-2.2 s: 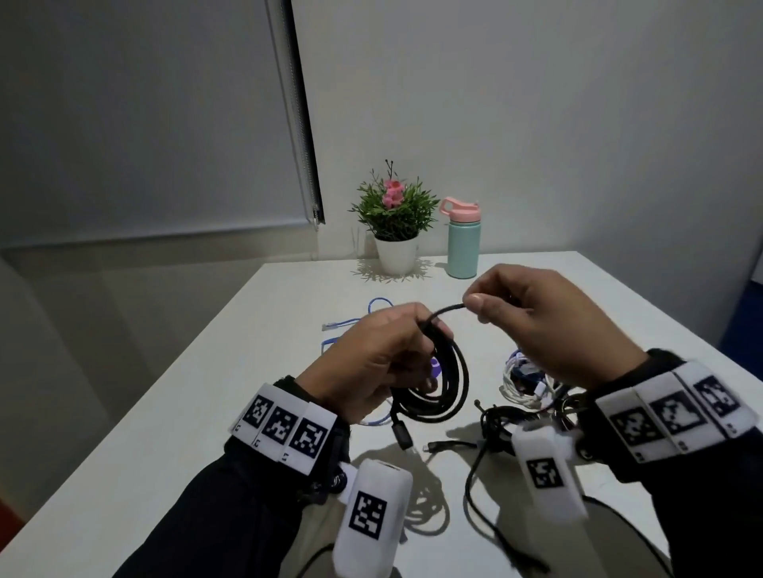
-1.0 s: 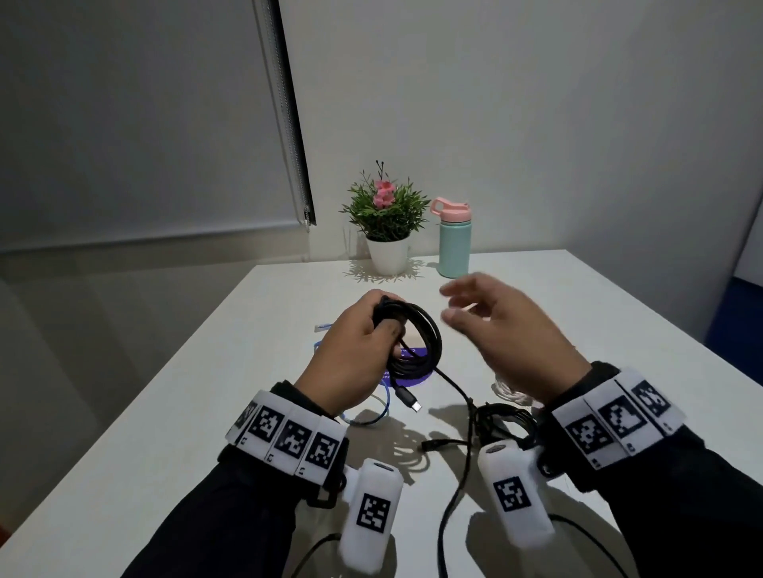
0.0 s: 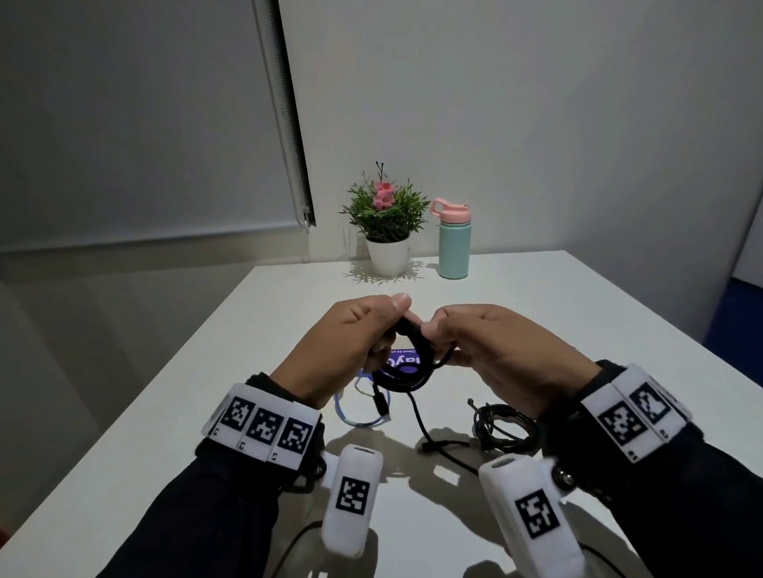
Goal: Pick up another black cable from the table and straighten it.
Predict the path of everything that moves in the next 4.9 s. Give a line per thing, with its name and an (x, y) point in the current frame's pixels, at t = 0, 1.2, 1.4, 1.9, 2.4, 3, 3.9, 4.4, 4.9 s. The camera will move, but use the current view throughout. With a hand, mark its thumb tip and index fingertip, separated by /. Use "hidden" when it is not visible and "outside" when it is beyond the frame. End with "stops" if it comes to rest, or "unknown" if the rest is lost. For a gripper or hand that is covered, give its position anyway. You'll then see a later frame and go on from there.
black cable: (405, 355) (369, 332) (373, 325) (352, 319) (396, 324) (408, 358) (408, 337) stops
left hand: (403, 292)/(424, 327) (376, 308)/(373, 314) (378, 299)/(379, 300) (355, 289)/(347, 299) (400, 300)/(400, 301) (417, 290)/(383, 350) (404, 301)/(412, 312) (396, 297)/(400, 316) (386, 285)/(387, 305)
right hand: (425, 332)/(436, 349) (463, 311)/(480, 332) (473, 289)/(486, 308) (486, 261)/(495, 287) (430, 306)/(415, 330) (443, 313)/(444, 313) (418, 333)/(404, 325) (424, 298)/(424, 343) (450, 287)/(455, 306)

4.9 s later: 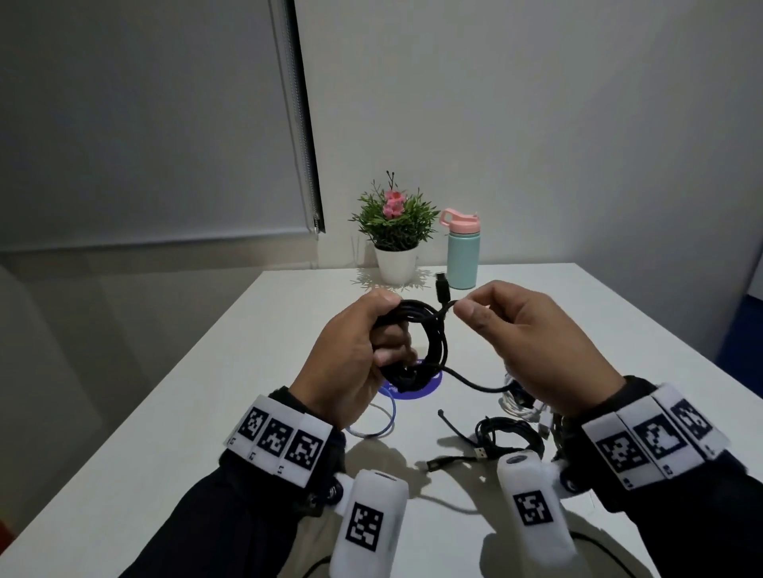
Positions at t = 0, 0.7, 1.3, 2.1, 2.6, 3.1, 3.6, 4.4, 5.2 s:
black cable: (414, 346) (429, 367) (452, 389) (413, 357) (410, 340) (419, 339) (419, 326) (465, 389) (420, 339)
left hand: (396, 296)/(397, 316) (424, 321)/(454, 300) (451, 360)/(420, 353) (405, 318)/(415, 323) (384, 309)/(407, 312) (407, 314)/(418, 318) (408, 326)/(417, 317) (433, 397)/(454, 373) (411, 312)/(432, 321)
right hand: (460, 300)/(464, 319) (461, 297)/(455, 311) (459, 305)/(457, 321) (492, 289)/(469, 294) (469, 333)/(456, 327) (437, 341)/(425, 334) (440, 338)/(458, 357) (472, 306)/(469, 316) (442, 336)/(418, 328)

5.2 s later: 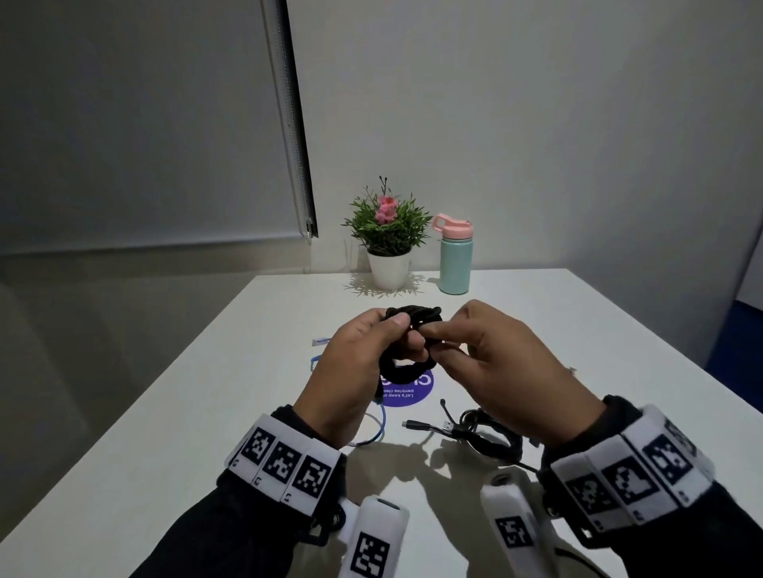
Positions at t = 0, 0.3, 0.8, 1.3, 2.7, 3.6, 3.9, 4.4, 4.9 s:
black cable: (408, 346) (409, 356) (410, 350) (415, 356) (429, 363) (410, 351) (392, 340) (394, 340) (401, 361)
left hand: (399, 319)/(420, 328) (393, 350)/(421, 344) (396, 322)/(406, 335) (413, 334)/(398, 334) (422, 344)/(429, 340) (407, 327)/(412, 320) (382, 308)/(392, 311) (383, 306)/(394, 308) (396, 318)/(411, 311)
right hand: (429, 343)/(406, 335) (418, 356)/(414, 356) (438, 311)/(444, 355) (450, 312)/(438, 321) (438, 353)/(436, 348) (429, 340)/(437, 366) (432, 342)/(440, 358) (422, 352)/(405, 345) (414, 369)/(416, 347)

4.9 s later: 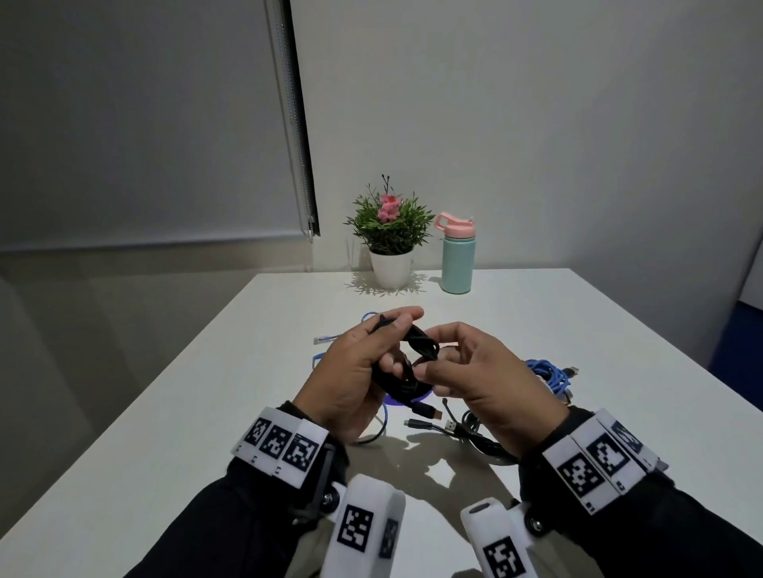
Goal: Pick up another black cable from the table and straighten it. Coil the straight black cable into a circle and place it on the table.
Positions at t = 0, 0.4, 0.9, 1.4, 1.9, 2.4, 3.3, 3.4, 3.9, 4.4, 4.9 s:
black cable: (404, 360) (404, 391) (489, 508) stops
blue network cable: (340, 346) (340, 346) (340, 346) (332, 371) (326, 406) (387, 459) (388, 479) (399, 498) (401, 507) (401, 444) (407, 471)
left hand: (399, 316)/(414, 310) (403, 360)/(406, 366) (331, 413)/(335, 423) (301, 402)/(312, 402) (352, 406)/(365, 396) (326, 415)/(346, 408) (383, 426)/(400, 418) (402, 446)/(423, 431) (401, 444)/(387, 452) (313, 378)/(315, 391) (320, 382)/(332, 382)
right hand: (417, 368)/(419, 346) (419, 388)/(408, 365) (456, 350)/(447, 338) (359, 386)/(360, 376) (359, 438)/(350, 416) (451, 410)/(455, 433) (430, 455)/(415, 437) (427, 448)/(419, 436) (424, 454)/(419, 439) (518, 364)/(507, 382) (503, 369)/(483, 357)

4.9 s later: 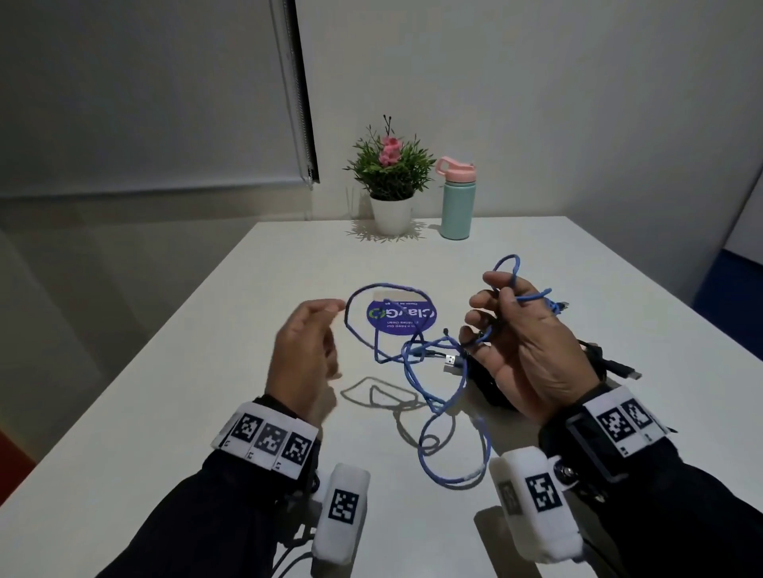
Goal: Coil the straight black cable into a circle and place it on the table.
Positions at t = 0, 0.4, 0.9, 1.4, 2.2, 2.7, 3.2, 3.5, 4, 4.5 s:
blue network cable: (424, 358) (428, 366) (428, 381) (416, 341) (417, 352) (391, 368) (391, 342) (393, 391) (442, 341) (458, 338)
left hand: (335, 307)/(345, 307) (392, 328)/(417, 359) (405, 364)/(420, 365) (364, 333)/(374, 330) (345, 336)/(326, 362) (328, 315)/(317, 336) (305, 323)/(311, 316) (337, 339)/(346, 347) (286, 329)/(291, 331) (318, 293)/(326, 282)
right hand: (504, 288)/(487, 278) (483, 299)/(465, 288) (440, 348)/(446, 317) (474, 319)/(474, 309) (514, 302)/(518, 299) (478, 309)/(466, 330) (508, 287)/(491, 294) (489, 343)/(486, 332) (601, 255)/(583, 268) (561, 257)/(532, 249)

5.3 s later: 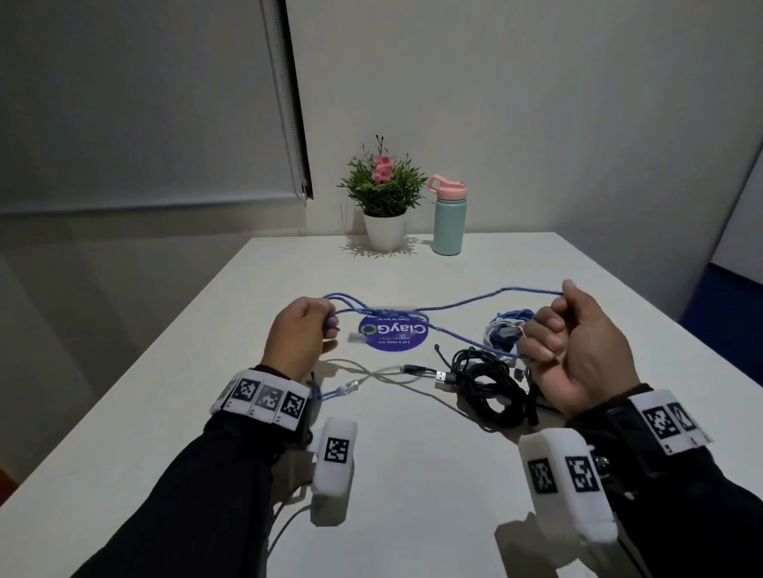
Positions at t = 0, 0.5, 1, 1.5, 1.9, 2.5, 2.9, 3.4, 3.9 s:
blue network cable: (403, 315) (369, 321) (348, 305) (361, 260) (402, 226) (385, 253) (385, 258) (401, 305) (405, 270)
left hand: (327, 304)/(335, 312) (270, 305)/(274, 302) (247, 274)/(254, 269) (301, 187)/(318, 199) (311, 214)/(293, 238) (299, 227)/(296, 240) (284, 223)/(286, 237) (347, 207)/(350, 217) (300, 214)/(321, 248)
right hand: (565, 281)/(563, 307) (571, 274)/(536, 285) (549, 271)/(530, 288) (386, 255)/(398, 266) (463, 212)/(473, 237) (491, 212)/(474, 211) (487, 222)/(495, 233) (400, 266)/(398, 225) (495, 188)/(477, 209)

